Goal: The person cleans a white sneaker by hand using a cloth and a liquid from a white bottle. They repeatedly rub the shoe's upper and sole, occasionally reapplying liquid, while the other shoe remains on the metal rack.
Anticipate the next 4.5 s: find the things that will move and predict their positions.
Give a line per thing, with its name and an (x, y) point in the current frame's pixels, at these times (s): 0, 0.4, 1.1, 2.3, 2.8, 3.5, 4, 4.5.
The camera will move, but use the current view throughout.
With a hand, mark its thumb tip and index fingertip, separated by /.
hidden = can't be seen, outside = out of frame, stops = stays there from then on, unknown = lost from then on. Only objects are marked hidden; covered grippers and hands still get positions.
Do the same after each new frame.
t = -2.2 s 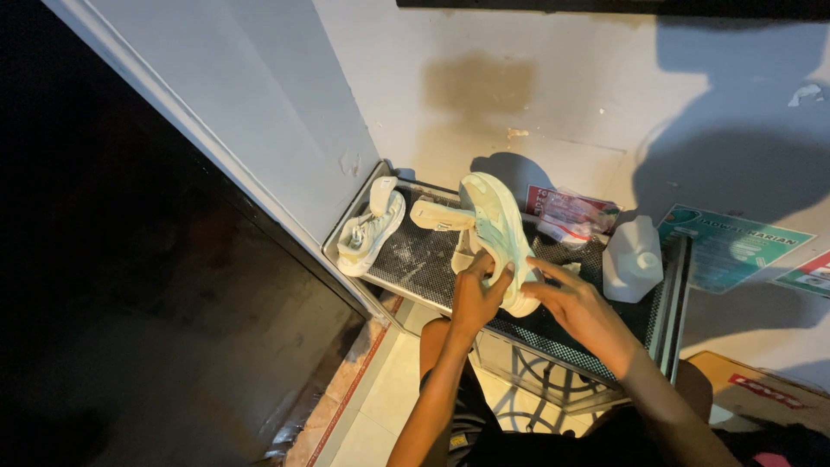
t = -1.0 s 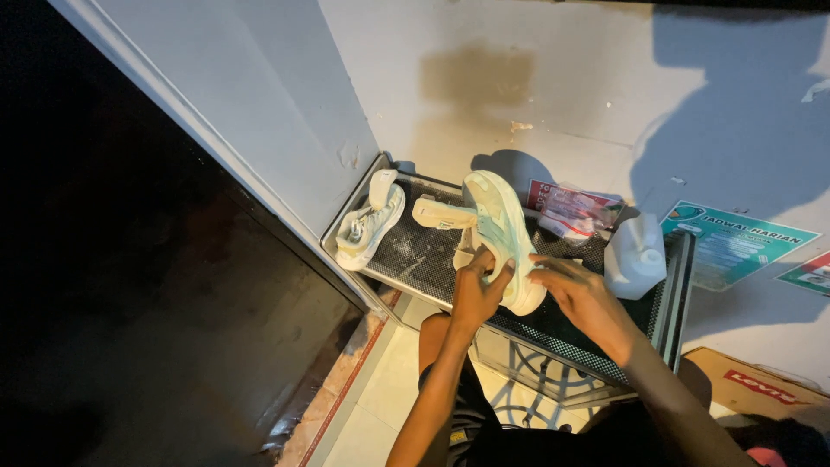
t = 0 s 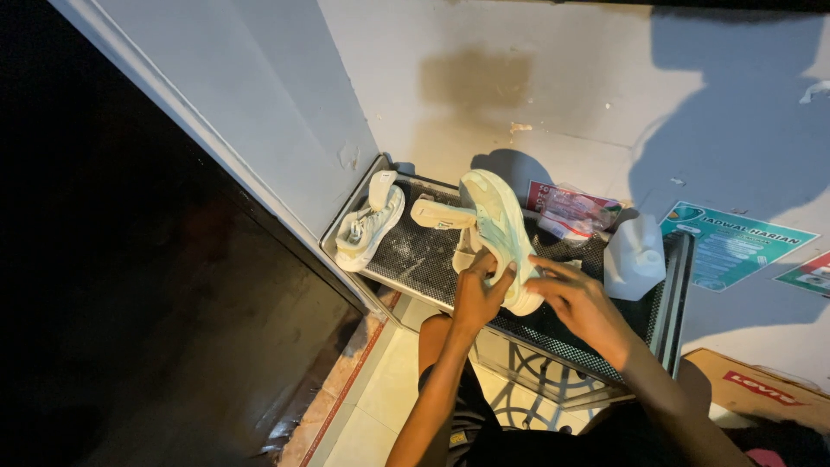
left hand: (513, 263)/(505, 276) (511, 263)/(502, 280) (523, 262)/(508, 286) (519, 271)/(507, 289) (521, 271)/(512, 287) (520, 262)/(511, 284) (513, 271)/(505, 285) (520, 267)/(518, 261)
right hand: (543, 291)/(524, 291) (543, 270)/(535, 266) (541, 286)/(532, 283) (546, 296)/(525, 291) (543, 296)/(524, 293) (547, 296)/(524, 291) (536, 286)/(526, 282) (547, 268)/(541, 266)

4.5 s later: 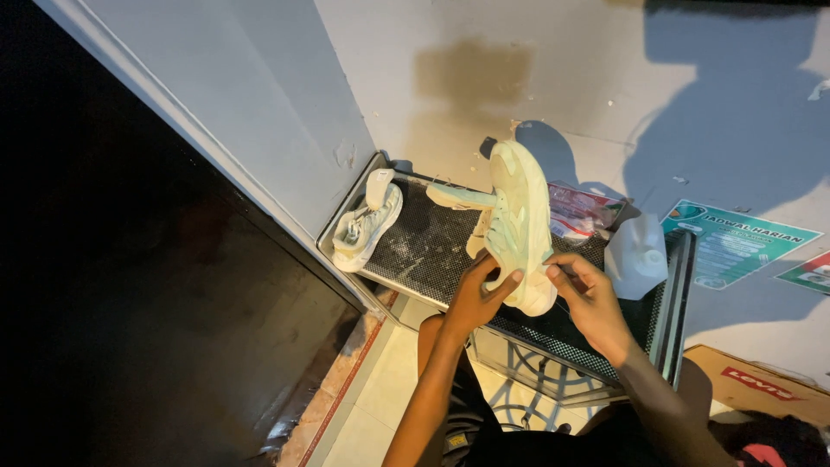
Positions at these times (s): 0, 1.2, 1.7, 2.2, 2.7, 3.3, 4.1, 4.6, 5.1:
white sneaker: (519, 228) (513, 229) (505, 233) (503, 235) (501, 238) (501, 239) (503, 235) stops
small white cloth wad: (546, 266) (543, 273) (534, 275) (528, 288) (527, 293) (526, 294) (527, 283) (535, 281) (536, 278)
left hand: (524, 266)/(522, 260) (519, 242)/(510, 259) (515, 251)/(504, 263) (517, 245)/(505, 253) (516, 242)/(505, 255) (513, 241)/(503, 254) (516, 247)/(505, 259) (519, 245)/(507, 253) (521, 253)/(512, 268)
right hand: (551, 267)/(544, 264) (548, 275)/(541, 271) (537, 286)/(529, 283) (528, 290)/(521, 293) (529, 296)/(526, 297) (530, 296)/(525, 296) (534, 285)/(527, 285) (541, 287)/(533, 285) (538, 282)/(533, 281)

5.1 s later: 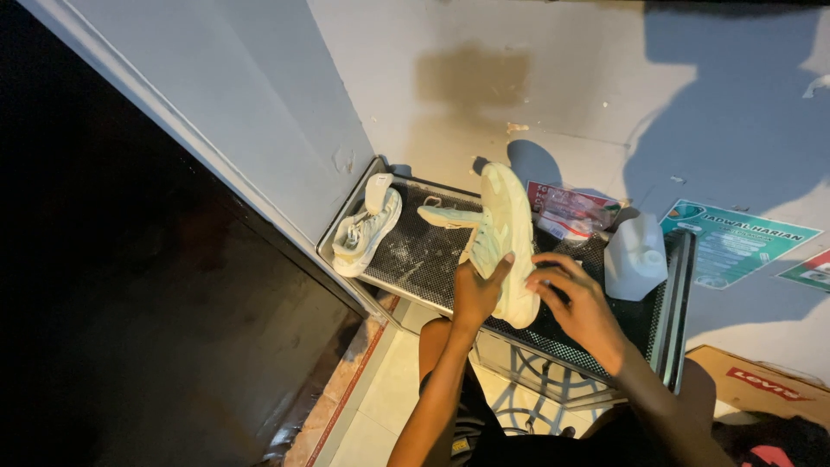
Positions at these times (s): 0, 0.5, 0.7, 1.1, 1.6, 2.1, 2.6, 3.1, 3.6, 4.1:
white sneaker: (503, 241) (500, 241) (505, 242) (508, 239) (502, 238) (500, 241) (506, 262) (510, 251) (500, 247) (494, 247)
small white cloth wad: (530, 282) (529, 294) (532, 270) (550, 259) (549, 261) (553, 264) (566, 252) (579, 251) (571, 259) (567, 257)
left hand: (515, 256)/(507, 271) (508, 255)/(506, 273) (509, 257)/(509, 273) (518, 258)/(511, 264) (504, 251)/(505, 263) (513, 254)/(503, 249) (552, 268)/(518, 253) (548, 261)/(520, 249) (542, 258)/(514, 245) (540, 262)/(514, 247)
right hand: (532, 285)/(528, 284) (530, 293)/(525, 292) (535, 276)/(533, 271) (557, 258)/(552, 253) (543, 263)/(541, 254) (550, 267)/(547, 258) (565, 256)/(565, 251) (582, 257)/(585, 248) (560, 266)/(572, 250) (562, 265)/(567, 257)

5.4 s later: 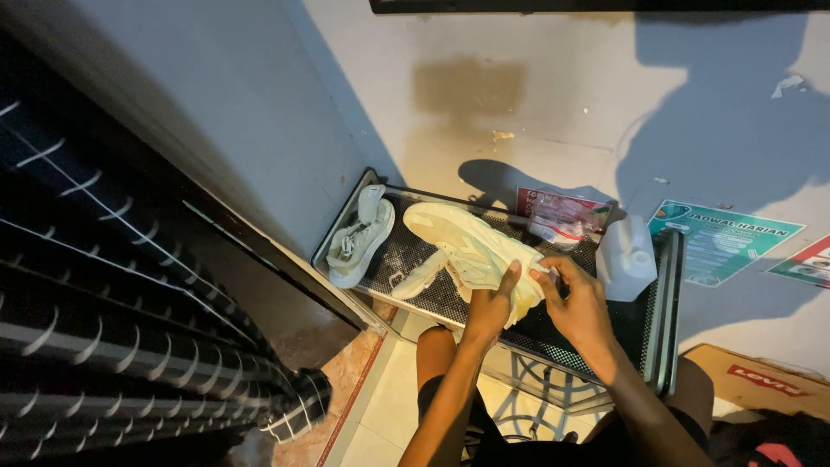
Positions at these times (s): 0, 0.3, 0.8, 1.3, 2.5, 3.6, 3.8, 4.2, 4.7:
left hand: (515, 269)/(498, 257) (517, 268)/(499, 258) (516, 269)/(496, 257) (511, 267)/(493, 257) (502, 266)/(485, 254) (497, 258)/(478, 242) (490, 257)/(475, 245) (505, 259)/(482, 238) (496, 255)/(475, 234)
right hand: (536, 274)/(540, 270) (534, 278)/(539, 269) (534, 272)/(542, 269) (534, 280)/(539, 273) (541, 260)/(538, 259) (528, 282)/(533, 275) (528, 284)/(533, 277) (530, 282)/(534, 274) (525, 291)/(532, 282)

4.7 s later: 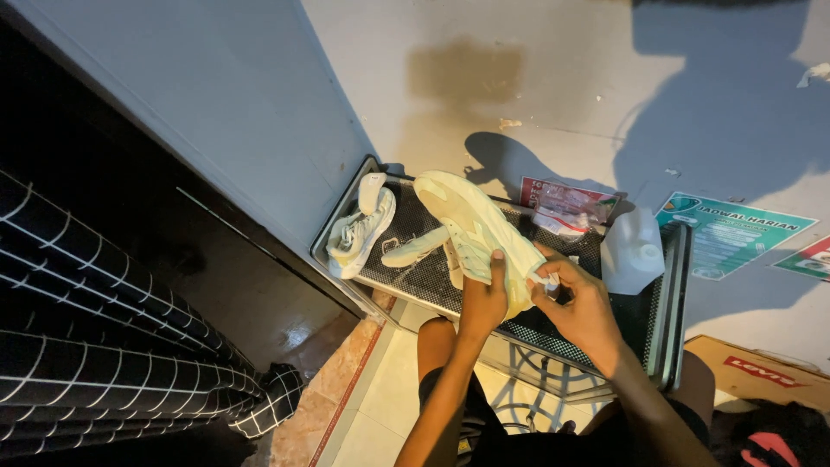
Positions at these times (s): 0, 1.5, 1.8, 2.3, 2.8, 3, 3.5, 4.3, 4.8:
small white cloth wad: (545, 279) (547, 280) (544, 275) (550, 260) (537, 285) (540, 278) (540, 275) (543, 273) (544, 260)
left hand: (500, 248)/(477, 226) (501, 238)/(477, 223) (502, 238)/(479, 224) (497, 242)/(476, 227) (495, 243)/(472, 226) (505, 251)/(478, 227) (513, 255)/(490, 225) (524, 265)/(517, 242) (535, 272)/(519, 242)
right hand: (528, 286)/(535, 276) (529, 289)/(535, 278) (530, 282)/(534, 271) (543, 265)/(540, 260) (529, 291)/(531, 284) (530, 285)/(536, 278) (536, 279)/(542, 273) (528, 276)/(540, 269) (537, 263)/(546, 258)

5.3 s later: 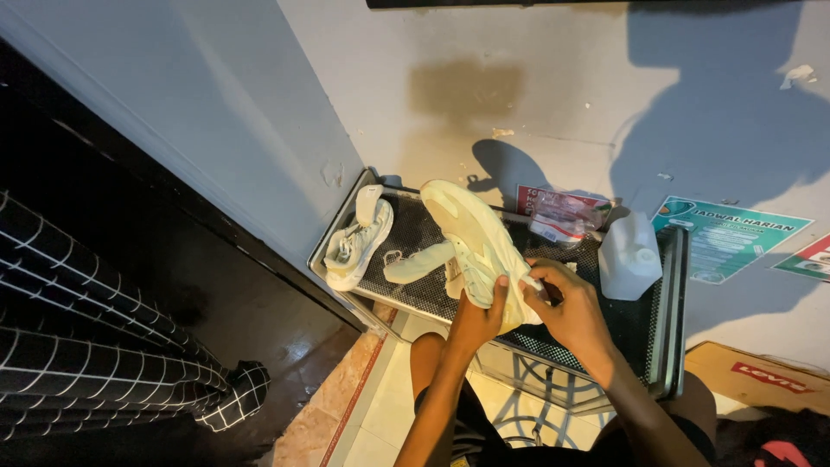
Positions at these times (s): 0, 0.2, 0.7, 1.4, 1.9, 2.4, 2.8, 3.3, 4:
white sneaker: (481, 248) (485, 248) (496, 246) (499, 247) (502, 258) (505, 260) (505, 263) (496, 261) (497, 262)
small white cloth wad: (532, 283) (533, 261) (557, 266) (541, 271) (536, 279) (540, 263) (538, 265) (529, 273) (530, 268)
left hand: (506, 274)/(491, 240) (513, 280)/(491, 241) (518, 267)/(496, 249) (519, 272)/(504, 270) (526, 274)/(498, 258) (527, 273)/(499, 254) (527, 276)/(500, 256) (520, 274)/(495, 256) (520, 275)/(495, 256)
right hand: (521, 287)/(529, 278) (527, 269)/(537, 261) (562, 275)/(561, 271) (533, 276)/(542, 274) (531, 285)/(539, 279) (537, 268)/(546, 263) (533, 271)/(544, 262) (523, 281)/(530, 271) (525, 274)/(531, 265)

